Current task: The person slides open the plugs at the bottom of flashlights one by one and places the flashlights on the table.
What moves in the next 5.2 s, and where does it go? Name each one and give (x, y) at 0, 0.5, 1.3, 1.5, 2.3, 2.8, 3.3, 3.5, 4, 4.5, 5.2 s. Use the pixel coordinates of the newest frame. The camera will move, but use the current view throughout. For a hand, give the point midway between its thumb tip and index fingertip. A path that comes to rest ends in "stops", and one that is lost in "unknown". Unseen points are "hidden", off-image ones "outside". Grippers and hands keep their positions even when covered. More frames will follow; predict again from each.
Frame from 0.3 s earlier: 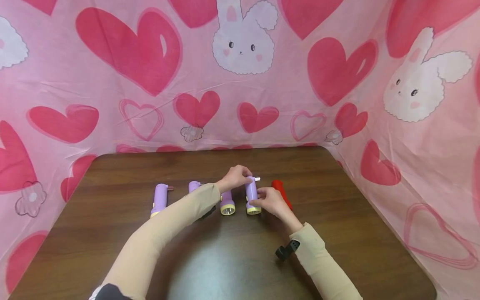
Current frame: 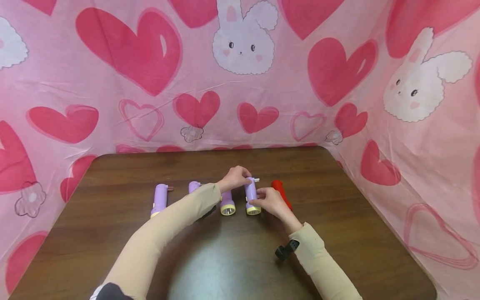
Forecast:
right hand: (252, 199) (252, 200) (254, 198) (258, 193) (280, 185) (284, 190) (284, 195) stops

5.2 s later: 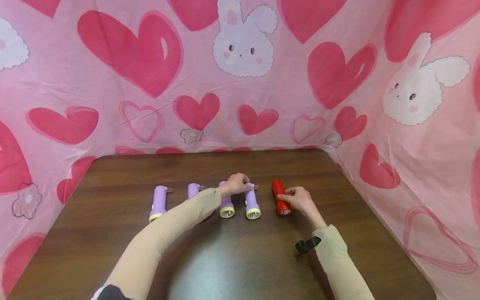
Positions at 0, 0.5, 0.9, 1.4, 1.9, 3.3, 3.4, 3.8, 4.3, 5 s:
red flashlight: (281, 197) (282, 195) (282, 194) (279, 194) (274, 192) (272, 187) (272, 187) (271, 189) (269, 189) (267, 189)
left hand: (251, 188) (251, 187) (252, 184) (252, 177) (253, 176) (265, 168) (265, 168) (266, 168) (268, 168) (271, 169)
right hand: (283, 197) (283, 195) (283, 194) (281, 192) (279, 189) (275, 183) (275, 183) (275, 183) (273, 184) (271, 185)

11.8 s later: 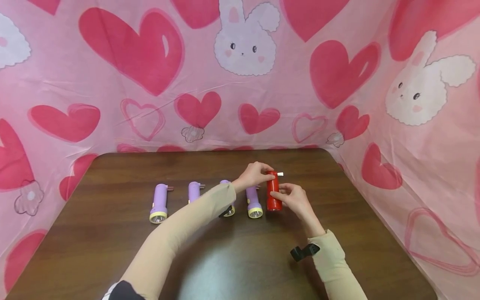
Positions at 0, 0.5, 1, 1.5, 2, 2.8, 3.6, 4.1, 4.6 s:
red flashlight: (273, 191) (277, 193) (278, 194) (279, 196) (280, 197) stops
left hand: (275, 175) (279, 177) (279, 180) (280, 182) (281, 184) (280, 184) (281, 188) (281, 185) (272, 177)
right hand: (275, 192) (278, 194) (279, 195) (280, 197) (282, 197) (281, 197) (282, 198) (284, 196) (284, 192)

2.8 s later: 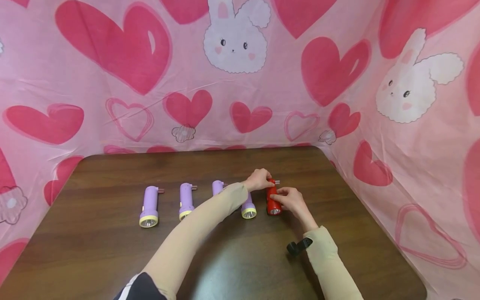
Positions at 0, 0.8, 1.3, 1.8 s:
left hand: (273, 183) (274, 187) (274, 184) (265, 176)

